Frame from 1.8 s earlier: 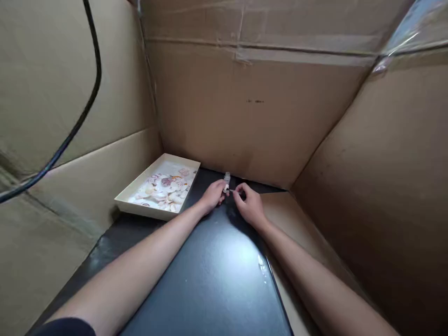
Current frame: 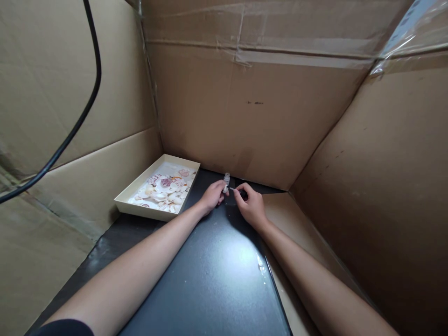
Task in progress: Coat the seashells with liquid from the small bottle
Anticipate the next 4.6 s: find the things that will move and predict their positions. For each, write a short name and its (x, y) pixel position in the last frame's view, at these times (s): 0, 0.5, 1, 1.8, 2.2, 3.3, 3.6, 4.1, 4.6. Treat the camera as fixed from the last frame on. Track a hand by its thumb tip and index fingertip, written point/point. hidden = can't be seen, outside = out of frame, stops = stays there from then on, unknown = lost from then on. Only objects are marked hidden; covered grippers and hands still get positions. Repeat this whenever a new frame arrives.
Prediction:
left hand: (226, 184)/(227, 190) (225, 185)/(226, 190) (226, 184)/(227, 190) (227, 182)/(227, 189) (224, 182)/(228, 184) (223, 179)/(225, 181) stops

